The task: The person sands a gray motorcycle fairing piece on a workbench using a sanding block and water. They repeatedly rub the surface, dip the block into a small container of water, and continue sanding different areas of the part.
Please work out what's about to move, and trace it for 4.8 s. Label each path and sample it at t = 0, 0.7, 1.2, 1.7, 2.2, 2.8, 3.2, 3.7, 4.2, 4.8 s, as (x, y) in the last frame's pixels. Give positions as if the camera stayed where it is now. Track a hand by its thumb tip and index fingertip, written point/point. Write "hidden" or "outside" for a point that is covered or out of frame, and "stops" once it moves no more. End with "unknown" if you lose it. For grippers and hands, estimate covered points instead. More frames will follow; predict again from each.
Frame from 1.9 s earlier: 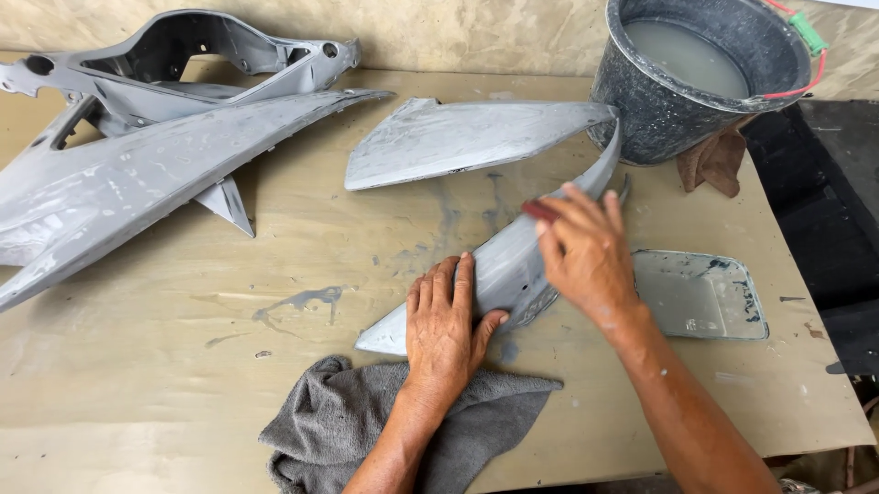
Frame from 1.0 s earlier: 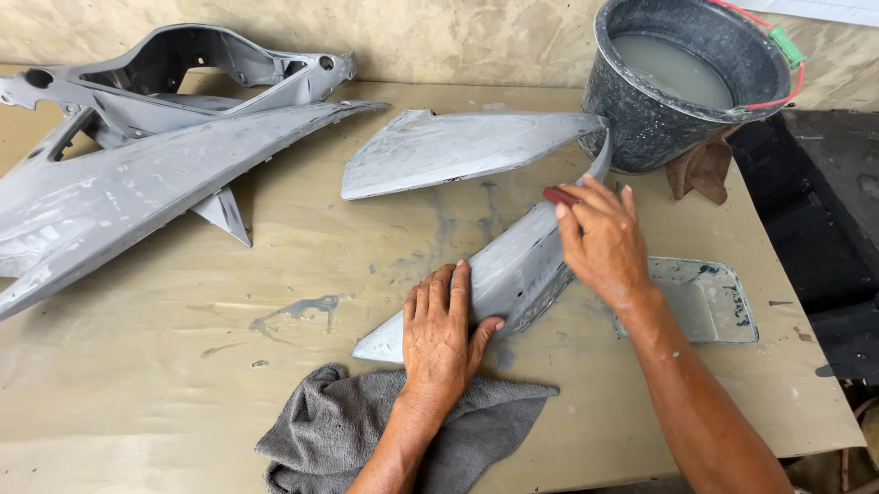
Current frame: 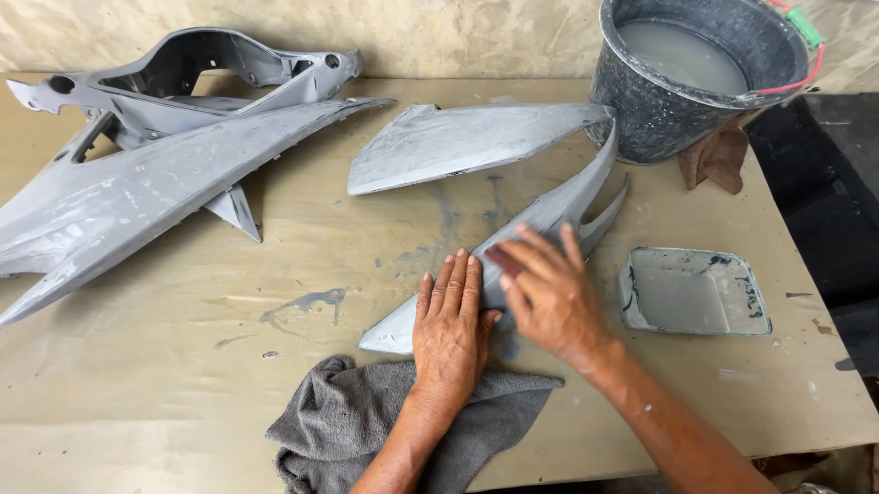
dark red sanding block: (504, 261) (524, 261) (490, 298) (483, 293) (469, 298) (509, 247) (480, 268) (521, 231) (481, 269) (536, 212)
gray fairing piece with curved forked tip: (492, 269) (494, 272) (501, 259) (500, 260) (502, 255) (488, 276) (479, 283) (492, 276) (505, 252) (509, 272)
left hand: (503, 314)/(474, 259) (503, 321)/(458, 261) (498, 327)/(453, 263) (496, 327)/(450, 269) (489, 335)/(440, 275) (495, 341)/(433, 277) (496, 342)/(434, 277) (493, 342)/(449, 276) (499, 323)/(452, 259) (511, 324)/(457, 257)
right hand: (505, 276)/(504, 269) (522, 275)/(521, 255) (491, 309)/(488, 291) (480, 307)/(474, 289) (470, 313)/(469, 299) (511, 260)/(511, 253) (484, 280)/(486, 279) (523, 243)/(525, 246) (487, 282)/(484, 270) (542, 219)/(541, 230)

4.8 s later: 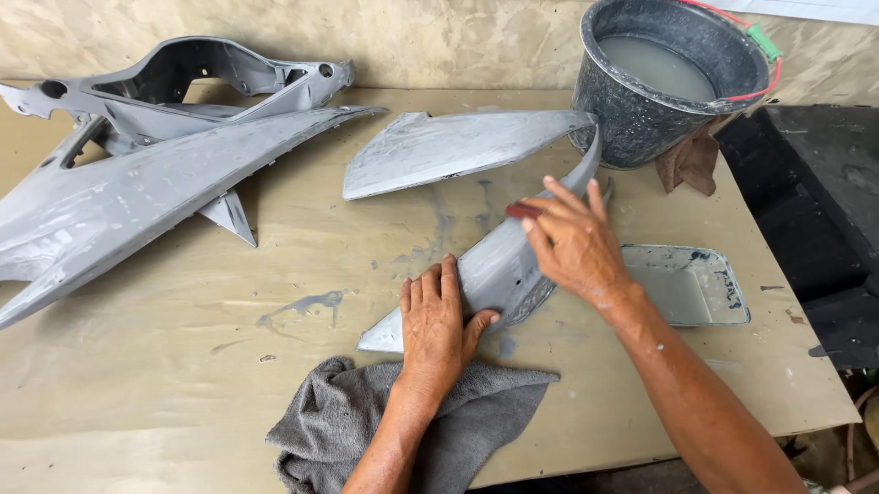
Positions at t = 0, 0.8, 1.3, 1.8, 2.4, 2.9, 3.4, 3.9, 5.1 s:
dark red sanding block: (523, 211) (536, 196) (565, 174) (575, 174) (539, 217) (537, 227) (536, 232) (560, 202) (528, 219)
gray fairing piece with curved forked tip: (499, 269) (500, 267) (502, 266) (508, 267) (509, 263) (506, 263) (502, 268) (526, 251) (501, 264)
left hand: (502, 319)/(448, 256) (499, 318)/(448, 257) (501, 317)/(448, 256) (501, 318)/(448, 255) (499, 312)/(448, 255) (501, 311)/(450, 255) (497, 315)/(452, 255) (550, 277)/(504, 219) (504, 275)/(480, 226)
right hand: (529, 218)/(528, 229) (540, 201)/(541, 216) (570, 179)/(566, 194) (576, 179)/(572, 189) (545, 233)/(533, 228) (543, 247)/(528, 230) (542, 245)/(525, 236) (560, 215)/(554, 211) (531, 231)/(523, 224)

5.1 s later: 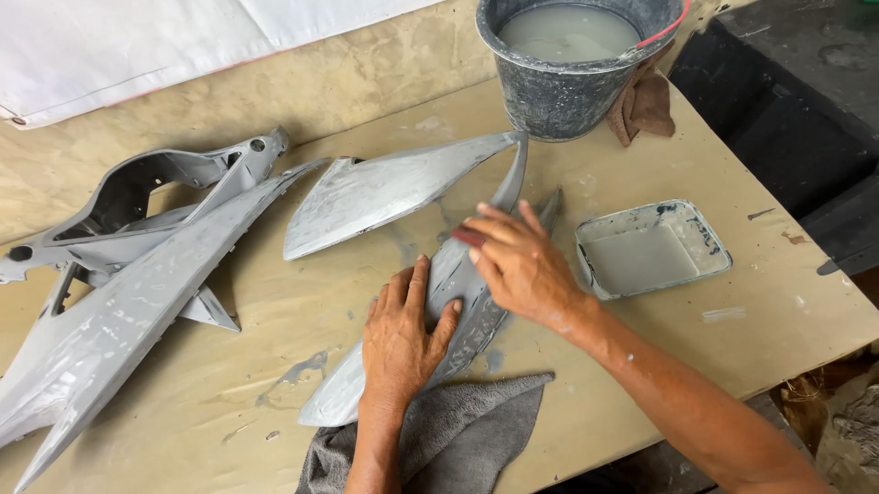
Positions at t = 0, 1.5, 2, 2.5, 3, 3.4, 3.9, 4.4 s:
dark red sanding block: (468, 237) (504, 185) (513, 169) (502, 210) (482, 271) (485, 285) (484, 290) (491, 260)
right hand: (472, 249)/(467, 242) (514, 196)/(504, 192) (520, 185)/(513, 172) (502, 231)/(501, 223) (486, 292)/(479, 262) (488, 307)/(483, 290) (489, 311)/(481, 289) (491, 282)/(489, 264)

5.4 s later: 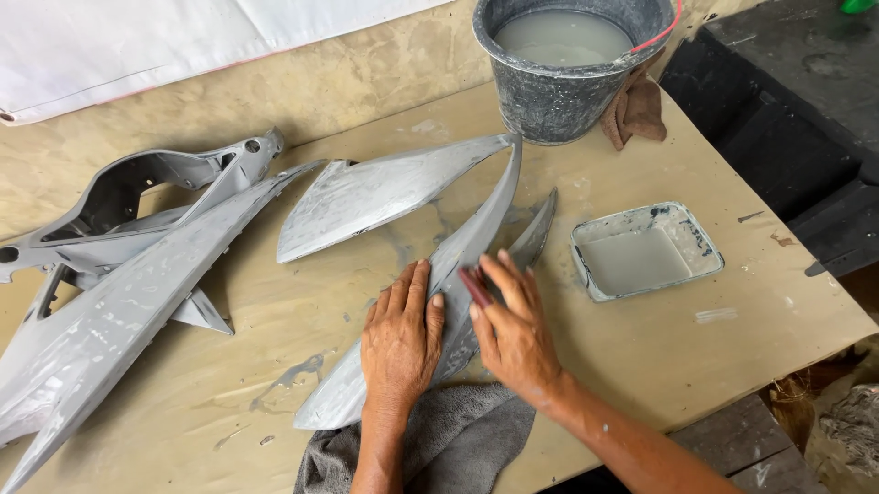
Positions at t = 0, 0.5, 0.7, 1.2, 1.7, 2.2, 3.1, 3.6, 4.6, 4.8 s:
dark red sanding block: (475, 287) (471, 296) (473, 264) (476, 265) (474, 294) (469, 315) (466, 298) (475, 263) (482, 257) (473, 288)
right hand: (474, 308)/(473, 296) (473, 321)/(467, 297) (475, 280)/(467, 251) (476, 282)/(469, 259) (476, 313)/(469, 294) (472, 336)/(469, 315) (470, 314)/(461, 289) (478, 280)/(470, 253) (483, 273)/(477, 253) (475, 303)/(467, 281)

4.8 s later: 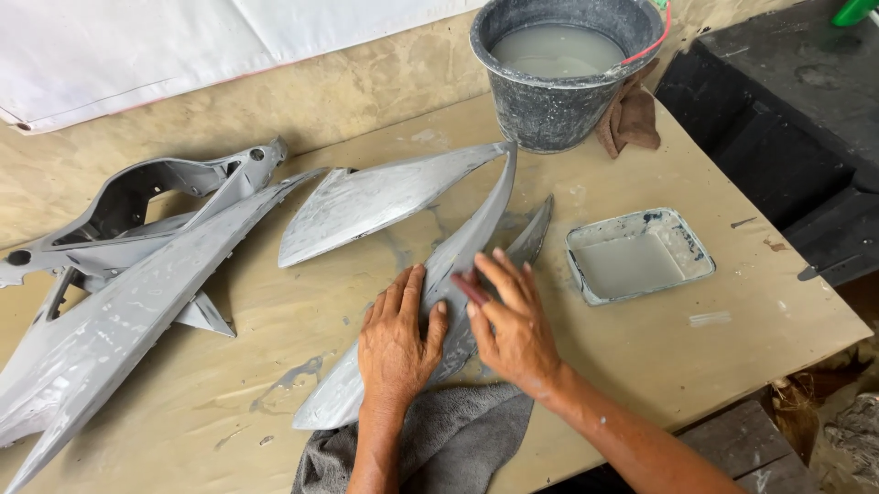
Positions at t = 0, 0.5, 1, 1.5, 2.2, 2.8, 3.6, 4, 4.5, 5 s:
dark red sanding block: (470, 288) (480, 268) (483, 265) (484, 277) (477, 285) (486, 262) (493, 242) (498, 228) (489, 250) (468, 285)
left hand: (440, 305)/(420, 268) (444, 307)/(420, 268) (463, 300)/(423, 258) (461, 297)/(430, 253) (462, 301)/(430, 254) (462, 299)/(432, 253) (462, 301)/(432, 254) (462, 300)/(431, 253) (460, 298)/(431, 253) (447, 286)/(431, 253)
right hand: (473, 302)/(464, 281) (483, 284)/(478, 268) (484, 283)/(476, 257) (484, 293)/(476, 271) (483, 299)/(474, 278) (485, 280)/(482, 263) (491, 259)/(488, 243) (494, 246)/(491, 231) (488, 265)/(480, 254) (470, 302)/(462, 284)

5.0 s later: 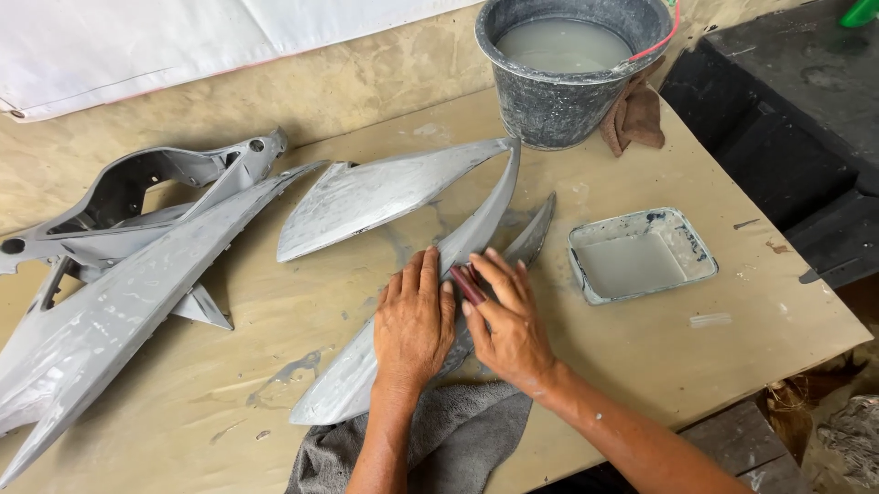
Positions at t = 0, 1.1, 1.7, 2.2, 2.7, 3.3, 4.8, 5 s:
dark red sanding block: (467, 284) (475, 283) (442, 322) (443, 305) (459, 272) (458, 266) (397, 309) (422, 267)
gray fairing piece with curved forked tip: (449, 285) (435, 303) (417, 309) (412, 314) (421, 306) (422, 304) (394, 330) (404, 323)
left hand: (446, 285)/(430, 251) (381, 273)/(421, 243) (346, 295)/(399, 262) (370, 329)/(390, 294) (398, 323)/(395, 297) (424, 321)/(388, 291) (411, 363)/(352, 333) (408, 365)/(348, 337)
right hand: (469, 301)/(461, 283) (475, 300)/(469, 275) (448, 336)/(438, 316) (447, 314)/(435, 292) (458, 285)/(451, 264) (456, 283)/(449, 265) (405, 326)/(398, 313) (424, 284)/(421, 272)

